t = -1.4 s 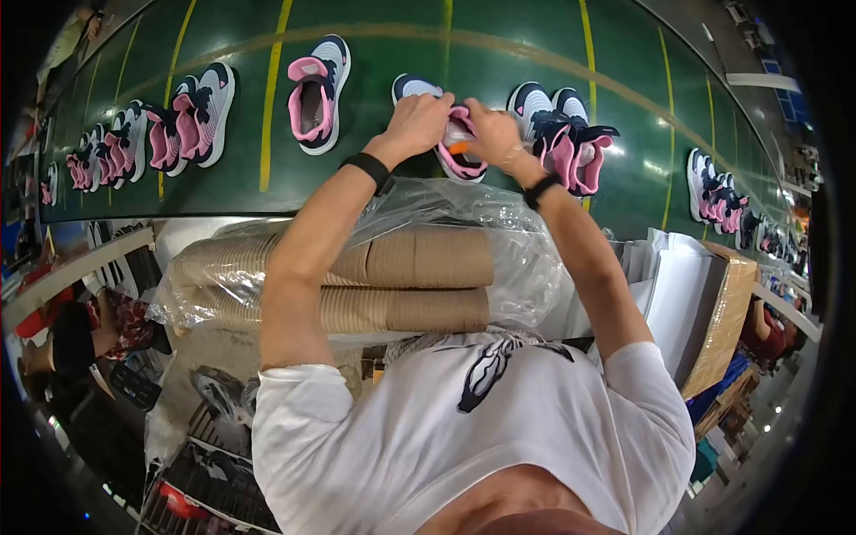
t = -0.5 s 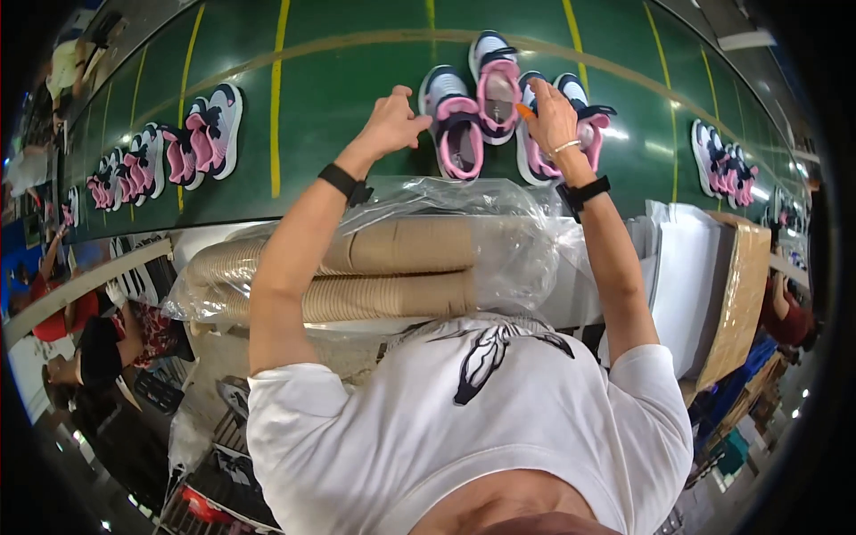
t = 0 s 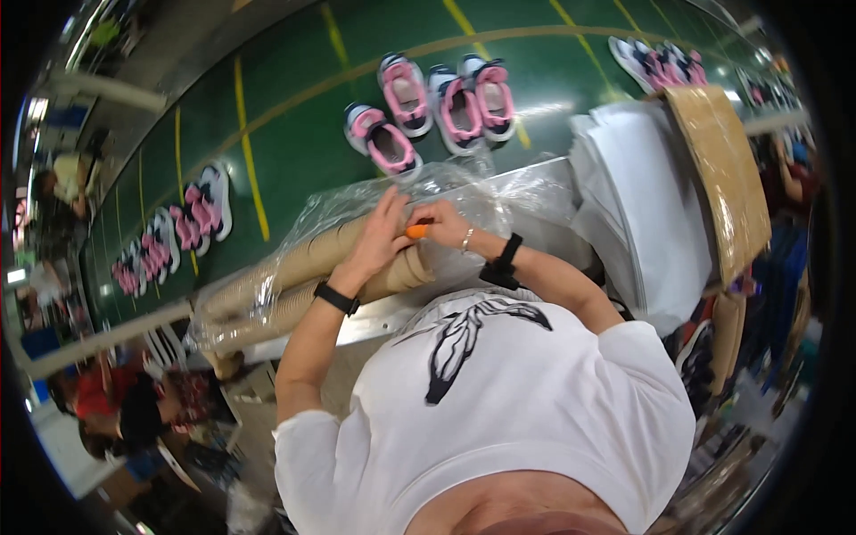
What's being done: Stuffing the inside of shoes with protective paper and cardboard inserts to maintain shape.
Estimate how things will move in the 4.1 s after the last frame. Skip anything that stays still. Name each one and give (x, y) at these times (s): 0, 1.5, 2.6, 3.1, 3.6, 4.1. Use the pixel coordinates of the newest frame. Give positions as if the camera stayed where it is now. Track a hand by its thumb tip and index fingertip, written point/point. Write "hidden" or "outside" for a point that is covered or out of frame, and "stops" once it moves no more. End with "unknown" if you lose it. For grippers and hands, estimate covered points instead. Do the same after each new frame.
pink and navy sneaker: (455, 110) (455, 110) (455, 110) (456, 103) (456, 98) (476, 89)
brown cardboard shoe insert: (405, 227) hidden (490, 119) (470, 104) hidden hidden
white tissue paper sheet: hidden (596, 186) (488, 112) (468, 101) (477, 96) (485, 92)
left hand: (413, 244)/(410, 201) (592, 280)/(603, 245) (466, 106)/(466, 102) (458, 97)/(456, 86) (476, 103)/(475, 94) (349, 254)/(340, 225)
right hand: (411, 232)/(408, 229) (603, 125)/(664, 90) (497, 150)/(515, 106) (463, 120)/(476, 94) (490, 103)/(488, 82) (418, 161)/(415, 144)

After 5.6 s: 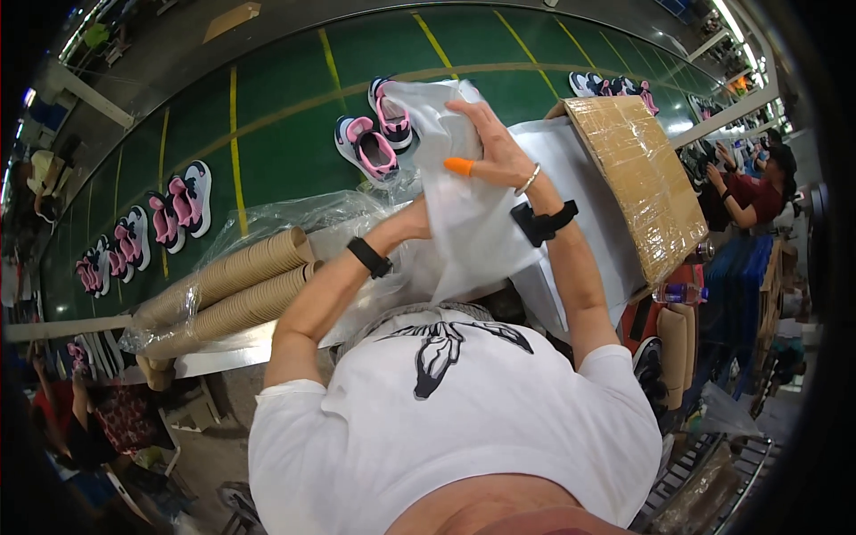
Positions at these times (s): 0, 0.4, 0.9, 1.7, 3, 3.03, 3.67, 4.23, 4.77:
pink and navy sneaker: (365, 148) (365, 148) (365, 148) (365, 148) (379, 148) (379, 148) (377, 146) (376, 143) (365, 108)
brown cardboard shoe insert: hidden (451, 146) (439, 189) (402, 162) (390, 148) (390, 147) (399, 150) hidden hidden
white tissue paper sheet: (461, 187) (439, 119) (434, 185) (399, 158) (388, 147) (388, 145) (397, 148) (400, 159) (371, 112)
left hand: (468, 219)/(476, 190) (438, 142)/(462, 136) (433, 172)/(433, 148) (393, 171)/(386, 150) (378, 135)/(373, 136) (378, 136)/(373, 136) (379, 136)/(373, 136) (381, 140)/(375, 128) (249, 266)/(244, 240)
right hand: (456, 155)/(459, 102) (442, 148)/(522, 102) (435, 142)/(459, 141) (399, 181)/(410, 139) (394, 157)/(401, 139) (392, 155)/(400, 138) (403, 153)/(410, 139) (400, 147)/(401, 133) (283, 237)/(280, 234)

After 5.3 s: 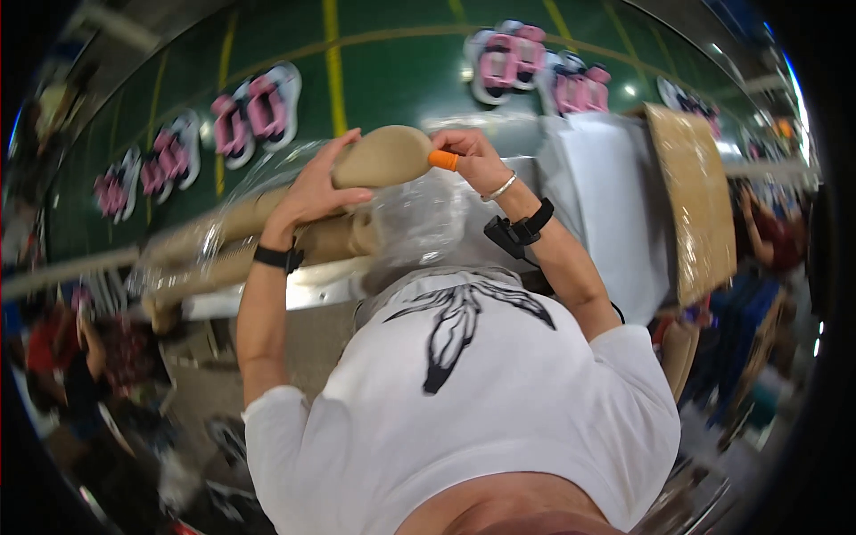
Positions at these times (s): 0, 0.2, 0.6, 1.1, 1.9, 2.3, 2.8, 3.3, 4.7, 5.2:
pink and navy sneaker: (234, 124) (234, 124) (234, 124) (234, 124) (234, 124) (234, 124) (234, 124) (246, 123) (269, 119) (269, 119)
brown cardboard shoe insert: (383, 156) (454, 177) (519, 225) hidden hidden (426, 189) (317, 164) (256, 133) hidden hidden
white tissue paper sheet: hidden (613, 207) (596, 193) (590, 208) (485, 146) (393, 178) (300, 163) (248, 132) (272, 113) (272, 113)
brown cardboard shoe insert: hidden hidden hidden hidden hidden hidden hidden hidden (277, 236) (301, 244)
left hand: (370, 195)/(362, 140) (428, 189)/(425, 169) (501, 233)/(511, 210) (559, 168)/(571, 145) (482, 124)/(486, 93) (415, 160)/(424, 143) (315, 150)/(306, 110) (238, 113)/(219, 107) (248, 203)/(252, 183) (304, 265)/(298, 230)
right hand: (435, 164)/(428, 161) (541, 160)/(544, 142) (612, 182)/(609, 170) (574, 149)/(621, 95) (487, 184)/(577, 118) (390, 140)/(405, 128) (290, 107)/(302, 91) (261, 146)/(268, 116) (324, 167)/(327, 160) (339, 244)/(335, 242)

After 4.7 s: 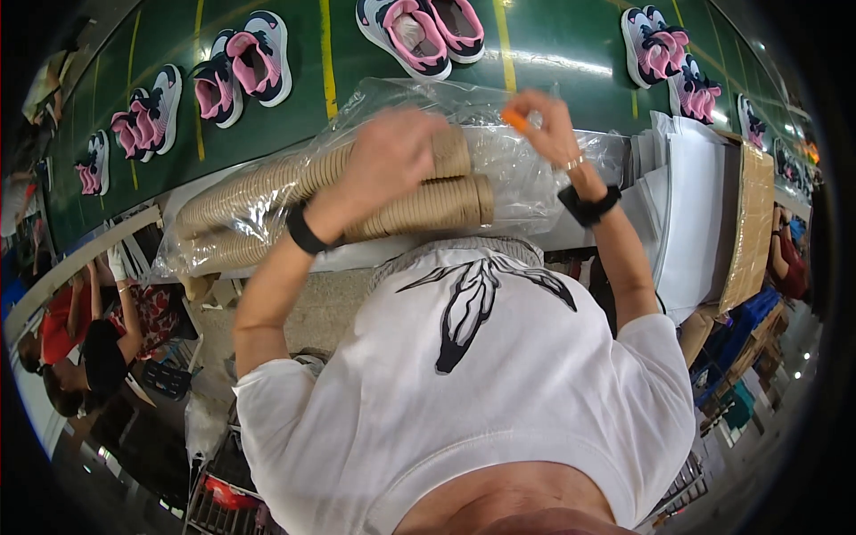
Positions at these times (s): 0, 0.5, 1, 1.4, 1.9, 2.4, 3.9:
brown cardboard shoe insert: (480, 199) (500, 210) (588, 261) (628, 171) hidden hidden hidden
white tissue paper sheet: hidden hidden (674, 197) (666, 200) (669, 169) (638, 107) (467, 33)
left hand: (427, 146)/(442, 123) (473, 226)/(484, 188) (559, 273)/(570, 249) (613, 177)/(615, 151) (563, 245)/(574, 216) (617, 122)/(619, 86) (451, 1)/outside
right hand: (508, 117)/(510, 109) (508, 204)/(505, 201) (677, 202)/(687, 189) (690, 177)/(690, 163) (668, 129)/(725, 110) (651, 176)/(738, 164) (466, 26)/outside

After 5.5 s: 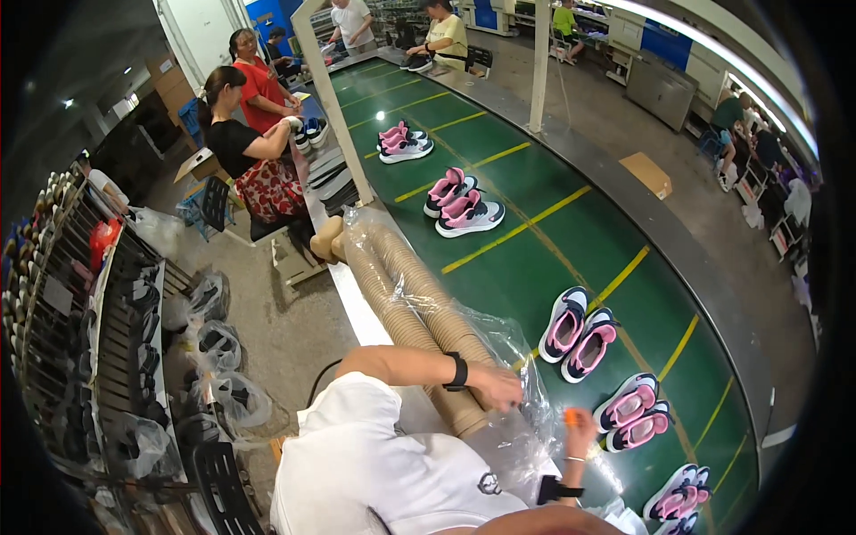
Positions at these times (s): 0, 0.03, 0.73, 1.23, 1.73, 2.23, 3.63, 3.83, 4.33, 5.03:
brown cardboard shoe insert: hidden hidden (522, 402) (515, 481) (524, 417) hidden hidden hidden hidden (577, 388)
white tissue paper sheet: hidden hidden hidden hidden (642, 449) (510, 331) (531, 401) (542, 378) (537, 387) (575, 382)
left hand: (498, 413)/(519, 400) (496, 415)/(519, 401) (500, 408)/(538, 383) (502, 488)/(512, 473) (515, 429)/(521, 414) (520, 380)/(540, 338) (553, 413)/(571, 396) (542, 388)/(560, 371) (539, 389)/(554, 369) (568, 381)/(574, 367)
right hand: (576, 416)/(579, 413) (557, 416)/(559, 412) (538, 415)/(536, 412) outside (618, 451)/(617, 439) (514, 342)/(555, 301) (536, 402)/(549, 390) (556, 386)/(566, 381) (566, 368)/(575, 362) (564, 407)/(598, 393)

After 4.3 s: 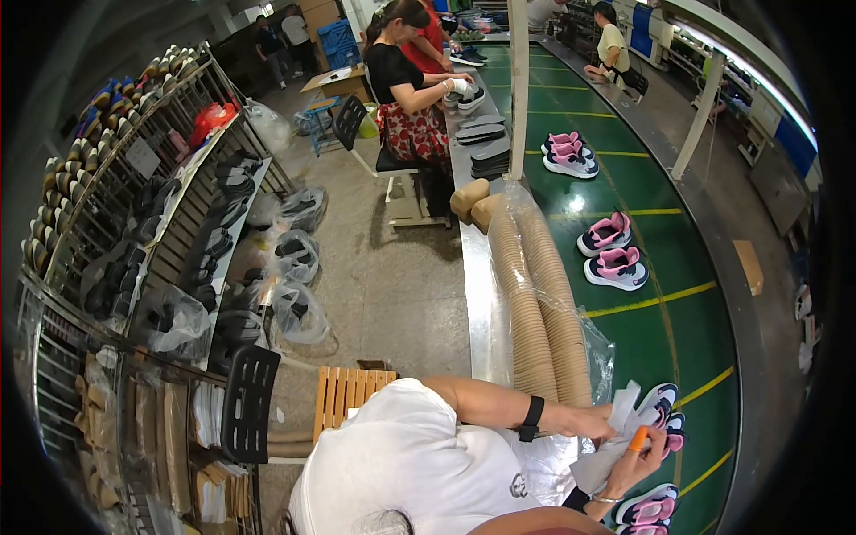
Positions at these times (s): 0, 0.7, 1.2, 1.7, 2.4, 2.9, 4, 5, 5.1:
pink and navy sneaker: (657, 404) (657, 404) (654, 446) (643, 447) (633, 448) (640, 461) (646, 459) stops
brown cardboard shoe insert: hidden (636, 452) (628, 472) (638, 459) hidden hidden hidden hidden hidden
white tissue paper sheet: (611, 437) (638, 446) (628, 472) (638, 459) hidden hidden hidden hidden hidden
left hand: (612, 440)/(629, 427) (634, 442)/(642, 433) (641, 448)/(651, 440) (652, 447)/(648, 440) (643, 453)/(642, 454) (589, 448)/(602, 441) (495, 512)/(507, 516) outside outside
right hand: (645, 432)/(652, 430) (619, 465)/(648, 465) (625, 479)/(637, 484) (631, 460)/(646, 462) (641, 468)/(652, 463) (623, 481)/(636, 478) outside/(570, 529) outside outside

